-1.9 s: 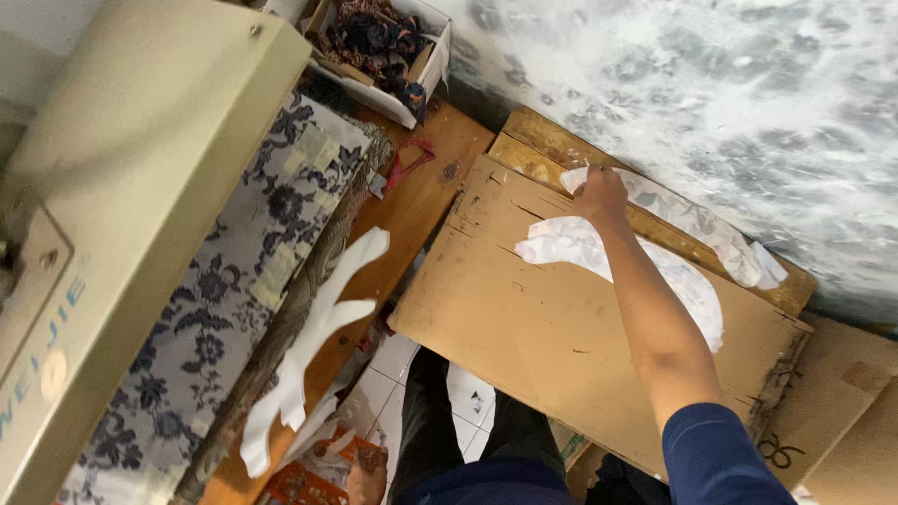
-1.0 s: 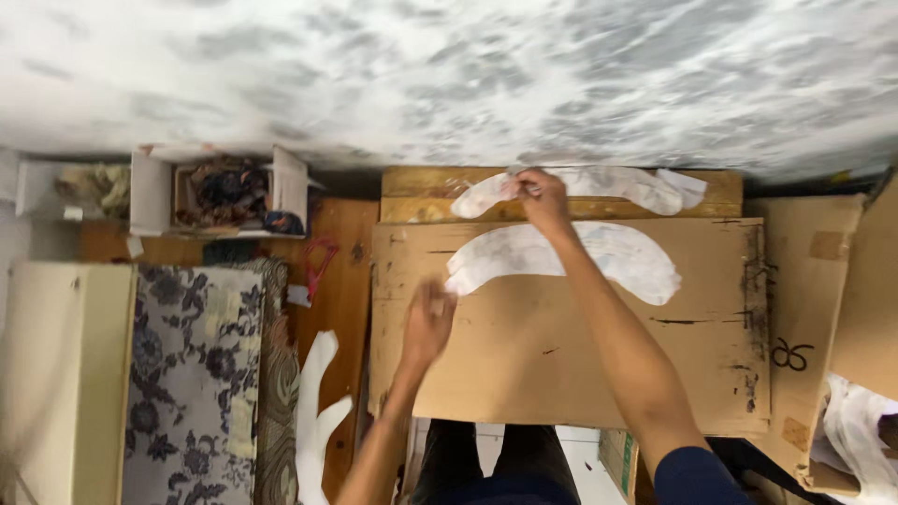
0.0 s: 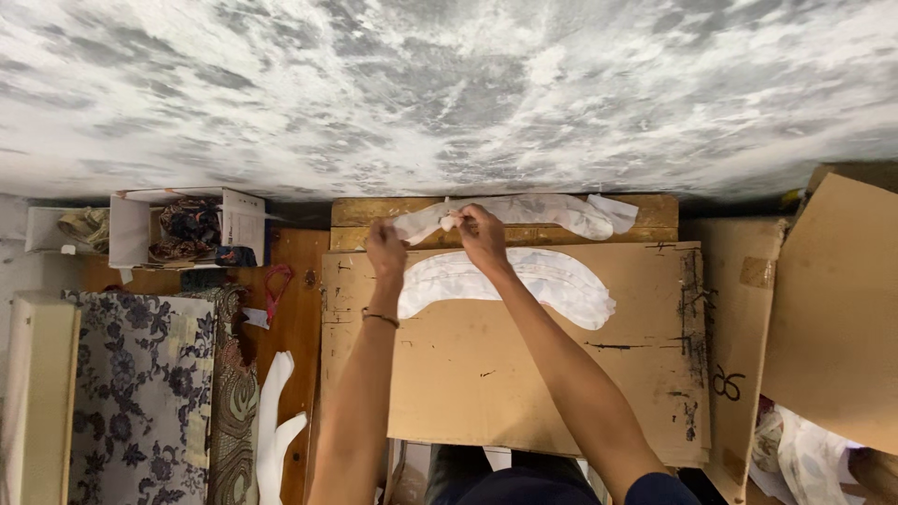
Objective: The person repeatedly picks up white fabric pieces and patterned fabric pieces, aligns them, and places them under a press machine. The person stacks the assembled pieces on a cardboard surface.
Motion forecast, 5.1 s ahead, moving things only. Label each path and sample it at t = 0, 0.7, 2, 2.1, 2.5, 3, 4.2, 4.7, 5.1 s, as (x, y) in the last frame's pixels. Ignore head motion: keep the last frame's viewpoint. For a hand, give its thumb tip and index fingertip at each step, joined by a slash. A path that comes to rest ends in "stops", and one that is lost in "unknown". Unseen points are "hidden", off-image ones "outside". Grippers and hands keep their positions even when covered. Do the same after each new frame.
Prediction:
curved floral fabric piece: (502, 210) (571, 211) (507, 295) (509, 294) (514, 285) (474, 259) stops
curved white fabric strip: (268, 421) (268, 421) (268, 421) (268, 421) (268, 421) (268, 421) (303, 425) (295, 433) (295, 431)
left hand: (390, 223)/(393, 222) (563, 201)/(570, 187) (417, 306)/(420, 302) (419, 303)/(423, 301) (423, 303)/(411, 303) (371, 428)/(362, 436) outside outside outside
right hand: (457, 217)/(460, 216) (588, 193)/(600, 153) (592, 305)/(587, 293) (591, 303)/(587, 292) (612, 311)/(613, 298) (521, 365)/(509, 348) outside outside outside

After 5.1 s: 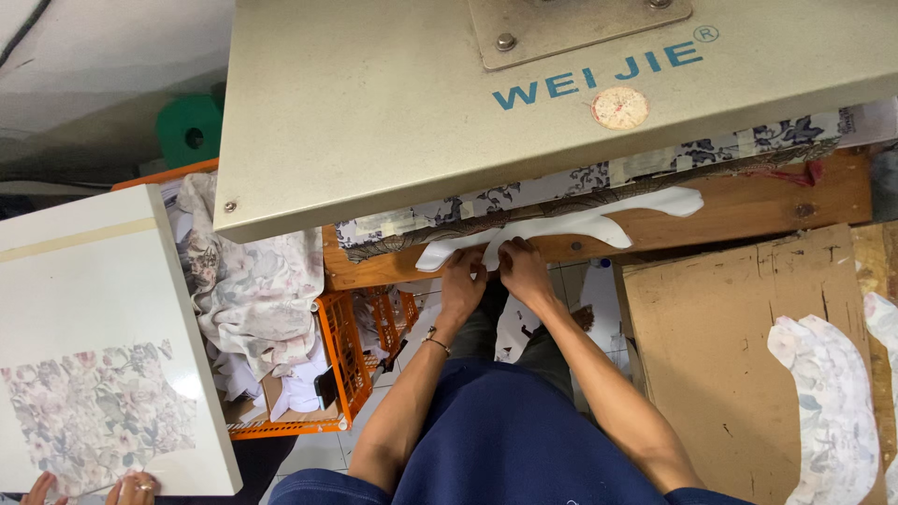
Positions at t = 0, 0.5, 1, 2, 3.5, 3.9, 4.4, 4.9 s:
curved white fabric strip: (582, 217) (590, 217) (587, 218) (610, 202) outside (846, 318) (829, 405) (643, 403)
left hand: (482, 265)/(482, 256) (487, 267)/(487, 259) (481, 251)/(486, 248) (650, 240)/(644, 217) (536, 258)/(508, 239) outside outside (766, 395)/(761, 386)
right hand: (505, 258)/(502, 254) (502, 263)/(501, 259) (507, 257)/(502, 254) (739, 252)/(742, 248) outside outside outside outside

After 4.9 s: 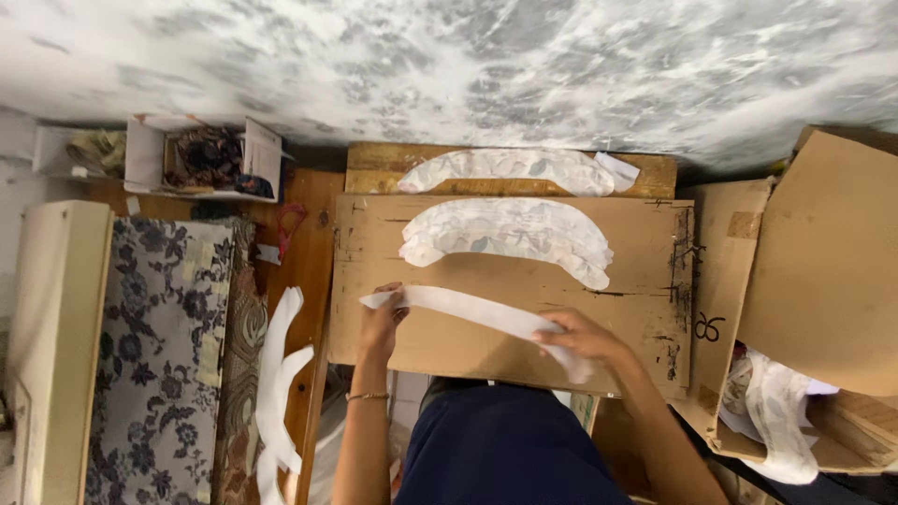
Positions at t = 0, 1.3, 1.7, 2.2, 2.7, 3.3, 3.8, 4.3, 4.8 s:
curved white fabric strip: (484, 311) (515, 257) (513, 256) (487, 235) stops
curved floral fabric piece: (512, 163) (512, 163) (512, 163) (512, 163) (512, 163) (484, 160) (495, 161) (495, 163) (498, 152)
left hand: (401, 290)/(401, 286) (437, 253)/(435, 249) (435, 252)/(433, 249) (413, 270)/(405, 277) (412, 323)/(405, 333) (382, 313)/(378, 318) (369, 269)/(365, 272) (385, 205)/(383, 209) (452, 149)/(453, 167)
right hand: (534, 339)/(525, 331) (587, 277)/(587, 269) (600, 282)/(600, 273) (624, 291)/(637, 272) (518, 211)/(521, 206) (402, 180)/(397, 164) (419, 179)/(416, 180) (430, 171)/(430, 167) (445, 180)/(444, 169)

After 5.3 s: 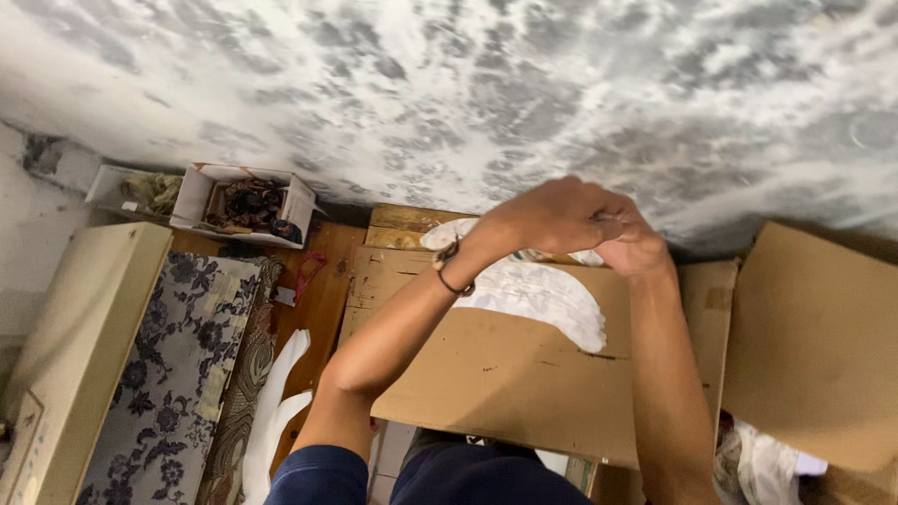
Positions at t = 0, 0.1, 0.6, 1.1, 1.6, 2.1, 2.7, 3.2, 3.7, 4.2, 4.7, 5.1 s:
curved floral fabric piece: (603, 219) (624, 223) (512, 295) (515, 332) (515, 310) stops
curved white fabric strip: (267, 407) (267, 407) (267, 407) (267, 407) (267, 407) (267, 407) (267, 407) (305, 420) (277, 433) (255, 421) (360, 280) (423, 323)
left hand: (621, 227)/(619, 222) (650, 238)/(643, 232) (459, 247)/(459, 243) (432, 322)/(433, 324) (443, 310)/(440, 305) (408, 368)/(399, 372) outside outside outside (264, 430)/(230, 422) (303, 395)/(282, 383) (389, 343)/(397, 337)
right hand: (617, 233)/(584, 211) (628, 252)/(597, 217) (550, 367)/(548, 362) (585, 353)/(593, 342) (586, 340)/(592, 331) (605, 374)/(608, 366) outside outside outside (235, 378)/(231, 378) (336, 311)/(340, 310) (419, 356)/(423, 354)

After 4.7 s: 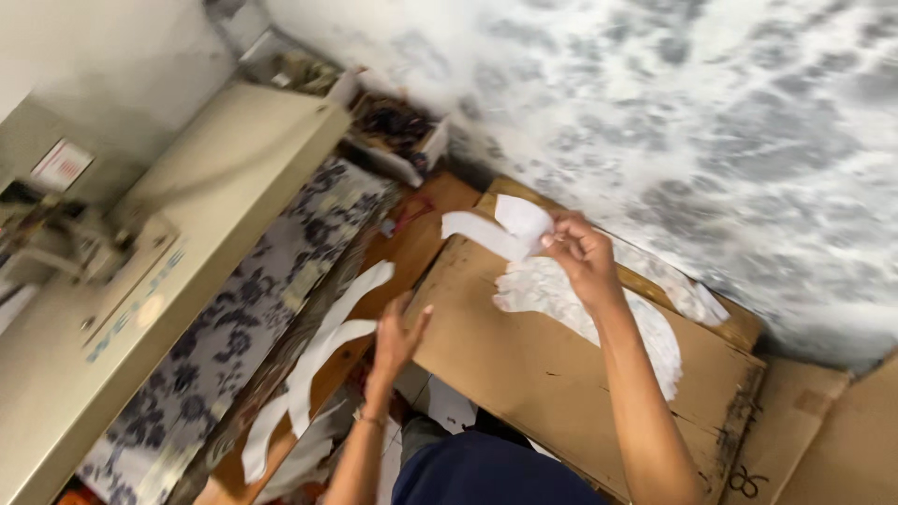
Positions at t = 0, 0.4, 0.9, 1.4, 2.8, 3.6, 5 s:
curved white fabric strip: (508, 234) (558, 297) (587, 368) (600, 358) (578, 347) stops
curved floral fabric piece: (645, 264) (645, 264) (645, 264) (645, 264) (645, 264) (629, 274) (632, 278)
left hand: (429, 311)/(404, 295) (587, 285)/(592, 284) (545, 288)/(547, 291) (535, 310)/(534, 308) (516, 324)/(501, 325) (449, 380)/(441, 386) (474, 310)/(469, 310)
right hand: (545, 240)/(548, 241) (601, 308)/(601, 309) (649, 429)/(642, 427) (675, 393)/(675, 395) (705, 414)/(717, 414) (553, 242)/(555, 235) (566, 248)/(563, 244)

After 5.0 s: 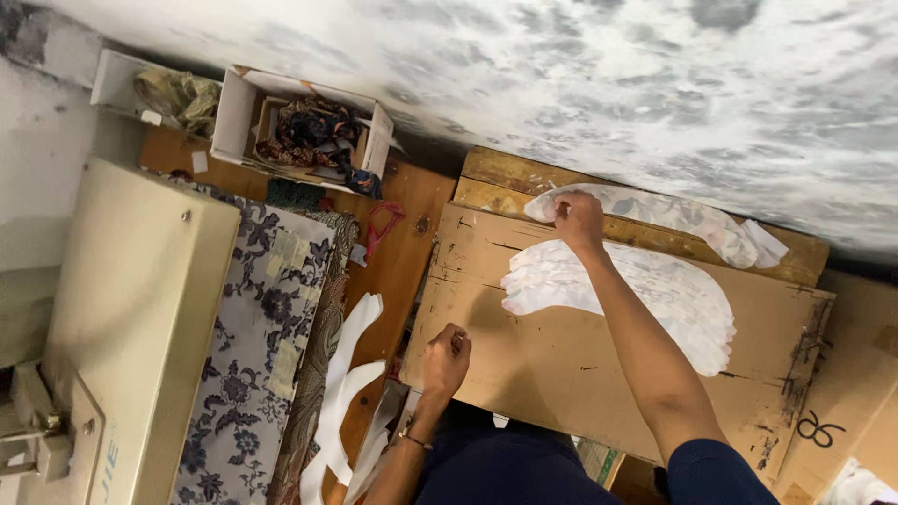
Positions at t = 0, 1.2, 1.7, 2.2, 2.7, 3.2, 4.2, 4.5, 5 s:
curved floral fabric piece: (648, 208) (863, 376) outside (669, 474) (641, 338) (643, 328) (584, 329) stops
left hand: (468, 336)/(463, 337) (790, 327)/(784, 307) outside (557, 417)/(554, 415) (545, 306)/(541, 301) (549, 299)/(540, 295) (390, 476)/(389, 480) (375, 489)/(376, 490) (403, 497)/(404, 494)
right hand: (561, 209)/(557, 205) (801, 383)/(814, 372) outside/(876, 470) (691, 489)/(690, 490) (706, 355)/(697, 352) (706, 362)/(710, 354) (442, 410)/(441, 399) (349, 485)/(351, 474) (377, 465)/(373, 455)

